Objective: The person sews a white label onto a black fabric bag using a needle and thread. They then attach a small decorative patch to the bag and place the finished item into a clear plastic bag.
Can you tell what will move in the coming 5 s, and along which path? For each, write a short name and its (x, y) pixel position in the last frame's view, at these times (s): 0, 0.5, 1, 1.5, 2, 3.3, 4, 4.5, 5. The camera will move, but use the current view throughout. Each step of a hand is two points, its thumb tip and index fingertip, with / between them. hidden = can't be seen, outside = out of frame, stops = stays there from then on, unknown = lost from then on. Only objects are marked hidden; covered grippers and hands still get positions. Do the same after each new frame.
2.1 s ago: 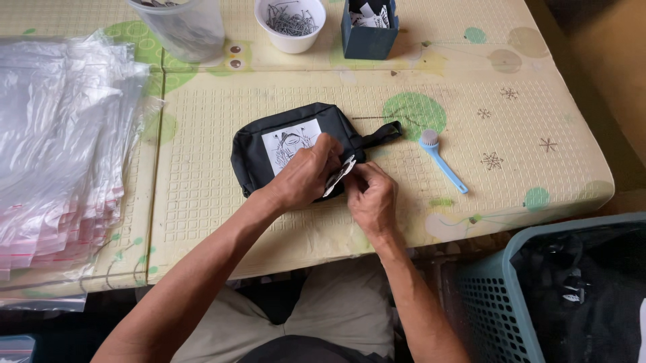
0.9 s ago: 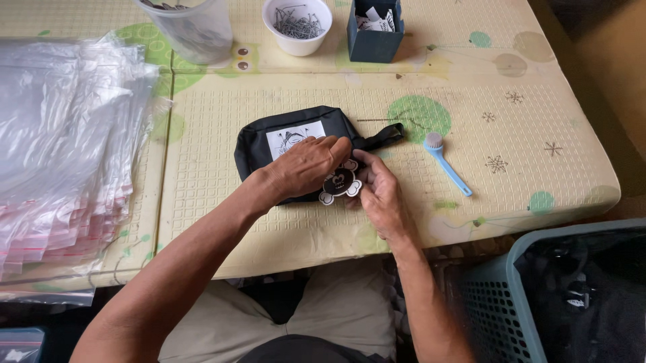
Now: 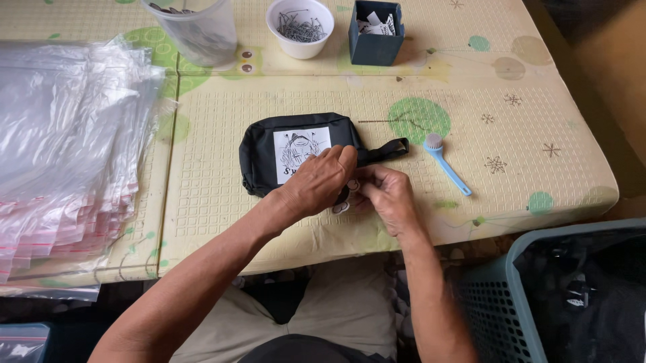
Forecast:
skull and crossbones patch: (341, 196) (334, 198) (343, 195) (341, 200) (342, 205) (341, 194) (328, 194) (329, 196) (327, 179)
left hand: (336, 172)/(344, 170) (337, 166)/(348, 166) (338, 177)/(346, 178) (338, 180)/(343, 179) (343, 183)/(344, 179) (340, 173)/(337, 170) (325, 164)/(319, 150) (338, 210)/(333, 187) (327, 200)/(339, 182)

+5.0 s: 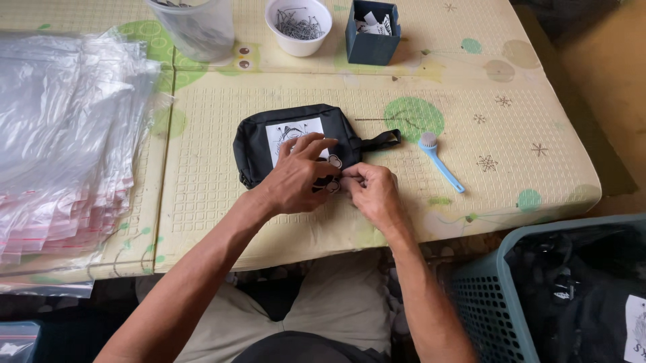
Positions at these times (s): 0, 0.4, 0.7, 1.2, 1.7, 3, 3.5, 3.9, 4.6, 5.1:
skull and crossbones patch: (326, 174) (325, 171) (326, 166) (324, 167) (326, 168) (344, 173) stops
left hand: (326, 195)/(337, 178) (329, 196)/(338, 175) (327, 186)/(333, 173) (332, 177)/(335, 172) (333, 175)/(335, 172) (351, 173)/(350, 168) (353, 166)/(351, 167) (350, 170)/(348, 170) stops
right hand: (345, 179)/(338, 175) (342, 176)/(337, 173) (341, 175)/(336, 176) (347, 170)/(342, 171) (357, 188)/(363, 172) (366, 161)/(364, 165) (362, 162)/(359, 160) (359, 164)/(369, 164) stops

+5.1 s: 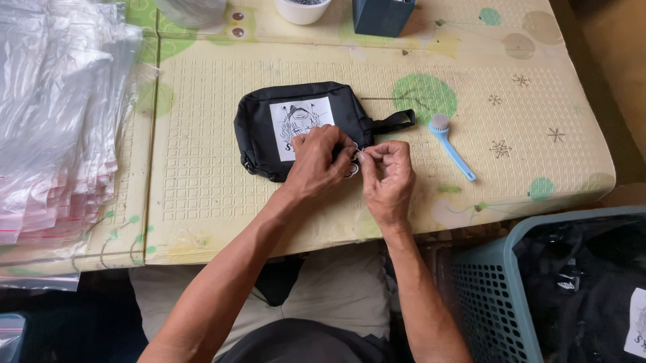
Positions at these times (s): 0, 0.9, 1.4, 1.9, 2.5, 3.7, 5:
right hand: (363, 150)/(373, 151) (367, 153)/(375, 153) (364, 156)/(369, 156) (363, 156)/(370, 155) (361, 157)/(375, 152) (362, 155)/(372, 152) (359, 153)/(358, 152)

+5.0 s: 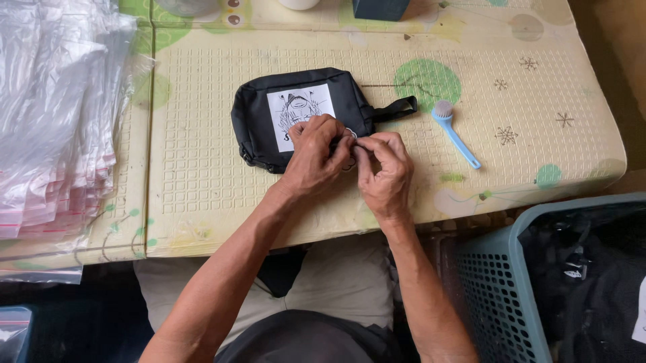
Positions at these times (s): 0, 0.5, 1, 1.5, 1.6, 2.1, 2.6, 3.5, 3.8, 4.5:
black fabric pouch with white printed panel: (302, 119) (302, 119) (299, 120) (285, 106) stops
skull and crossbones patch: (341, 147) (340, 147) (337, 142) (315, 123) (312, 128) (309, 127) (311, 120) (318, 116) stops
left hand: (349, 142)/(347, 143) (360, 167)/(355, 135) (344, 163)/(353, 139) (322, 151)/(324, 121) (324, 149)/(325, 123) (323, 143)/(320, 124) (322, 141)/(323, 130) (329, 131)/(327, 132) stops
right hand: (358, 142)/(357, 141) (363, 141)/(362, 141) (365, 139)/(365, 139) (331, 130)/(335, 132) (328, 122)/(331, 125) (320, 114)/(324, 122) (312, 117)/(315, 123) (322, 119)/(320, 123) (320, 123)/(318, 131) (318, 125)/(318, 131)

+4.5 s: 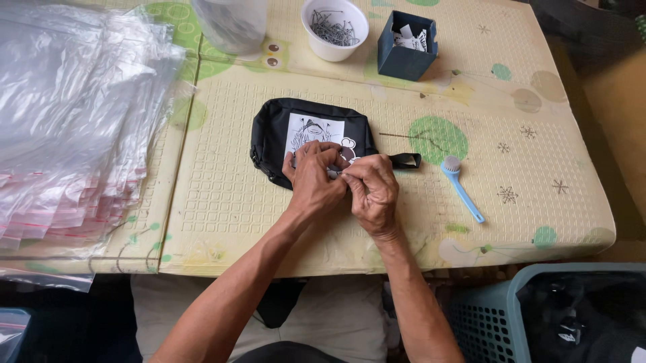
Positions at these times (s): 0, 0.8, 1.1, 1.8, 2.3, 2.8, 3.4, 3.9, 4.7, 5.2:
black fabric pouch with white printed panel: (314, 143) (314, 142) (312, 142) (314, 142) (315, 141) (314, 139) (313, 139) (308, 151) stops
skull and crossbones patch: (342, 156) (340, 155) (336, 157) (336, 154) (335, 155) (334, 151) (335, 159) (330, 166) stops
left hand: (349, 173)/(347, 169) (353, 176)/(341, 161) (354, 177)/(329, 142) (335, 157)/(326, 148) (333, 161)/(330, 150) (325, 156)/(321, 138) (322, 152)/(313, 135) (271, 155)/(263, 140) (260, 136)/(253, 143) (259, 133)/(254, 140)
right hand: (346, 167)/(345, 172) (359, 158)/(358, 163) (371, 156)/(373, 161) (366, 153)/(367, 155) (352, 145)/(350, 143) (342, 145)/(342, 142) (339, 151)/(337, 140) (334, 159)/(331, 148) (436, 35)/(434, 33) (417, 49)/(435, 31)

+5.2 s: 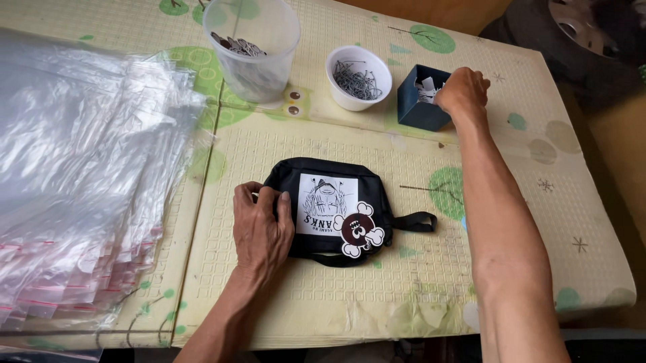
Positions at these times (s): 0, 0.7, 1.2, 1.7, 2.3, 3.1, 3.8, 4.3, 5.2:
black fabric pouch with white printed panel: (327, 208) (327, 208) (328, 212) (328, 212) (328, 212) (328, 212) (328, 212) (328, 214) (339, 216)
white NAWRI label: hidden (450, 73) (362, 189) (333, 268) (338, 275) (332, 268) (339, 281) (340, 196) (337, 210)
left hand: (283, 197)/(276, 202) (280, 193)/(276, 205) (306, 217)/(307, 205) (323, 259)/(322, 246) (333, 285)/(330, 270) (319, 267)/(312, 256) (336, 274)/(323, 251) (287, 234)/(279, 222) (292, 242)/(285, 218)
right hand: (436, 102)/(455, 85) (456, 77)/(458, 81) (370, 196)/(368, 188) (350, 270)/(346, 259) (339, 292)/(347, 279) (360, 283)/(358, 266) (345, 286)/(342, 268) (350, 192)/(345, 186) (410, 224)/(402, 216)

